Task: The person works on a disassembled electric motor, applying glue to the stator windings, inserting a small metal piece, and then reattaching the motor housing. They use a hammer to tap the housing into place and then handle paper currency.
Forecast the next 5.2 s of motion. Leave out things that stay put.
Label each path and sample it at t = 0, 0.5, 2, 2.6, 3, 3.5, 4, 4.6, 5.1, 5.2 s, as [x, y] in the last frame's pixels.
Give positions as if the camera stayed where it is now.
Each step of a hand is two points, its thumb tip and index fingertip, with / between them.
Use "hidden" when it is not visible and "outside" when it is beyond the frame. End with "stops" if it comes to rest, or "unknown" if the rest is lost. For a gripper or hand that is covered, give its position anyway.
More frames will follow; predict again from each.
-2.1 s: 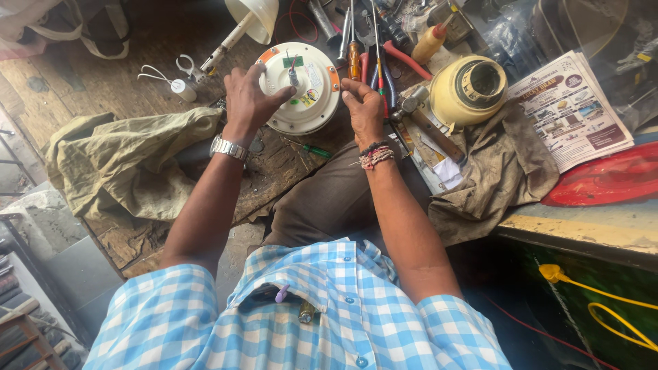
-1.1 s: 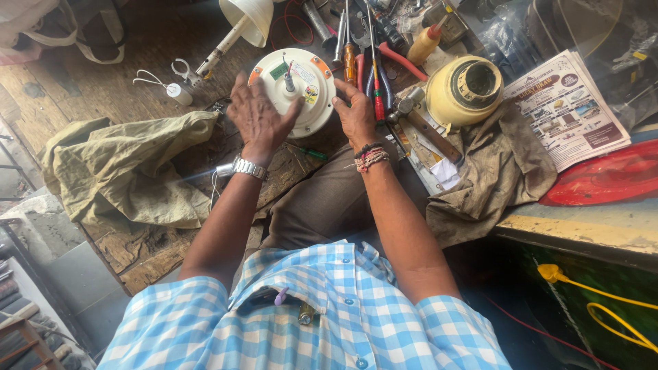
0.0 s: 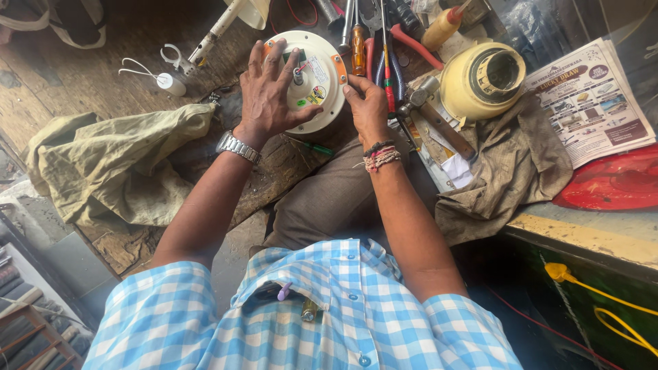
white round fan motor housing: [301, 82] [301, 80] [293, 88] [289, 95] stops
ball-peen hammer with wooden handle: [436, 116] [436, 116] [436, 116] [429, 118] [412, 85] [332, 73] [331, 73] [326, 80] stops
left hand: [319, 112]/[296, 53] [317, 110]/[296, 50] [314, 114]/[289, 55] [313, 121]/[277, 57] stops
right hand: [343, 84]/[344, 72] [344, 75]/[343, 68] [373, 97]/[383, 81] [434, 151]/[444, 135] [408, 130]/[422, 110] [328, 120]/[340, 80] [326, 118]/[335, 79] stops

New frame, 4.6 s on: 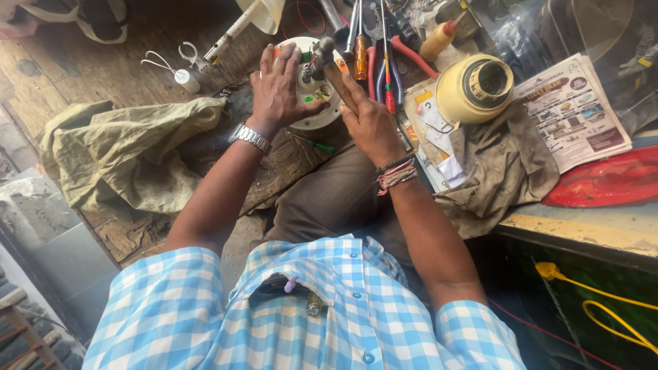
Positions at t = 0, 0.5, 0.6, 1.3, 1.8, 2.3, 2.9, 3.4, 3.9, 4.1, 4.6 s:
ball-peen hammer with wooden handle: [335, 79] [333, 77] [333, 77] [341, 53] [360, 49] [331, 86] [335, 63] [347, 42] [353, 31] [329, 67] [371, 89]
left hand: [325, 106]/[293, 49] [324, 105]/[292, 49] [324, 106]/[292, 49] [322, 104]/[292, 46] [321, 102]/[291, 44] [321, 102]/[292, 46] [324, 101]/[287, 36] [324, 101]/[287, 32] [324, 102]/[288, 34] [325, 102]/[287, 35] [324, 104]/[291, 41]
right hand: [339, 108]/[346, 70] [338, 105]/[345, 70] [338, 103]/[345, 69] [347, 91]/[356, 56] [359, 96]/[374, 68] [336, 115]/[344, 82] [341, 89]/[348, 55] [349, 76]/[361, 41] [347, 73]/[362, 37] [337, 93]/[341, 57] [368, 116]/[382, 90]

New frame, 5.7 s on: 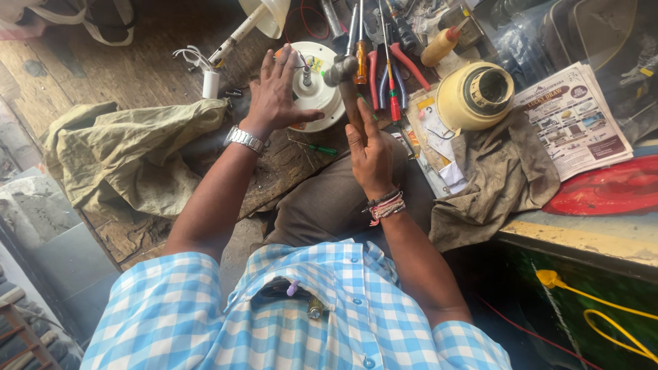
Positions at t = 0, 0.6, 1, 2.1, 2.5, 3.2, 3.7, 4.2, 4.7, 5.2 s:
white round fan motor housing: [306, 87] [308, 83] [309, 85] [309, 84] [308, 82] [309, 80] [309, 77] stops
ball-peen hammer with wooden handle: [350, 98] [352, 91] [395, 100] [400, 113] [369, 136] [361, 134] [367, 117] [367, 121] [367, 112] [381, 96]
left hand: [320, 119]/[291, 53] [320, 115]/[292, 49] [298, 124]/[307, 54] [293, 113]/[282, 109] [278, 99]/[273, 88] [279, 96]/[269, 77] [282, 96]/[271, 75] [284, 97]/[271, 74] stops
right hand: [350, 128]/[364, 100] [345, 126]/[354, 99] [382, 131]/[399, 109] [392, 130]/[389, 125] [375, 154]/[375, 127] [375, 146]/[367, 124] [378, 136]/[372, 113] [380, 136]/[375, 113] [378, 127]/[374, 105] [381, 113]/[386, 89]

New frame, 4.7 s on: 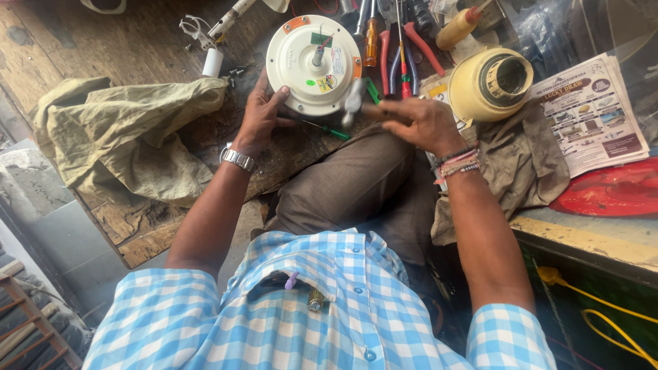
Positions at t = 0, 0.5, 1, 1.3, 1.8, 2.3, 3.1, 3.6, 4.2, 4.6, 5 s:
white round fan motor housing: [314, 65] [314, 64] [314, 64] [313, 65] [315, 65] [317, 65] [321, 66] [321, 65] [321, 65] [320, 69] [324, 75]
ball-peen hammer with wooden handle: [374, 110] [390, 93] [378, 77] [402, 69] [399, 73] [395, 79] [401, 71] [387, 47] [346, 56] [418, 100] [442, 95]
right hand: [385, 127]/[382, 103] [389, 112]/[397, 86] [376, 97]/[384, 78] [404, 76]/[397, 80] [404, 80]/[394, 79] [404, 83]/[394, 78] [406, 79]/[398, 73] [379, 72]/[392, 39] [346, 74]/[355, 43] [417, 117]/[427, 95] [443, 115]/[443, 100]

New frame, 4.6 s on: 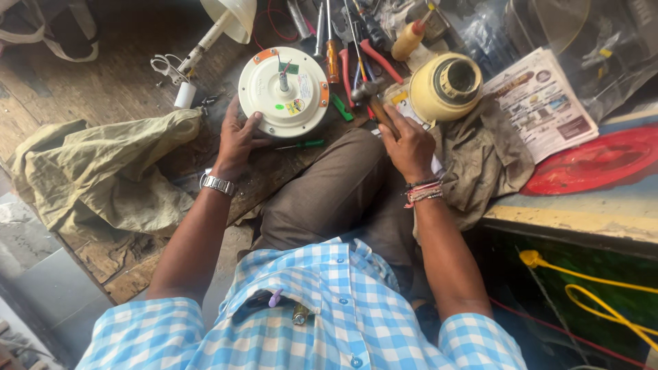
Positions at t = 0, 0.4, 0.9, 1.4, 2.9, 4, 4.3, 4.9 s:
ball-peen hammer with wooden handle: [379, 110] [402, 104] stops
folded wad of banknotes: hidden hidden hidden hidden hidden [311, 333] [396, 212] [462, 148]
left hand: [260, 114]/[246, 91] [262, 118]/[248, 95] [267, 135]/[257, 128] [321, 273]/[303, 278] [319, 268]/[304, 278] [332, 250]/[328, 259] [338, 218]/[344, 233] [239, 331]/[300, 312]
right hand: [381, 126]/[387, 105] [406, 121]/[404, 107] [343, 268]/[335, 255] [284, 339]/[288, 308] [288, 311]/[293, 292] [339, 330]/[325, 307] [414, 216]/[399, 201] [450, 161]/[478, 143]

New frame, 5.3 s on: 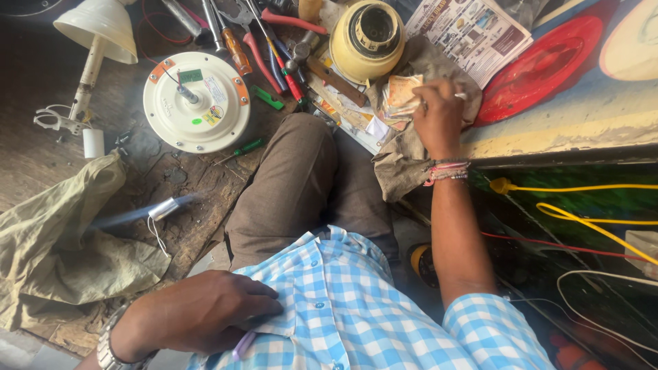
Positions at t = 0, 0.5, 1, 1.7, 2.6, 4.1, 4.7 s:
single orange banknote: hidden [422, 84] [419, 78] [415, 81] [422, 62] hidden hidden
left hand: [251, 341]/[281, 313] [252, 356]/[282, 318] [251, 358]/[282, 322] [246, 359]/[278, 325] [237, 364]/[271, 326] [238, 311]/[271, 286] [234, 360]/[272, 327]
right hand: [419, 105]/[416, 89] [436, 77]/[433, 68] [402, 104]/[406, 90] [405, 94]/[410, 93] [416, 87]/[424, 73] [450, 18]/[452, 21] [407, 102]/[409, 82]

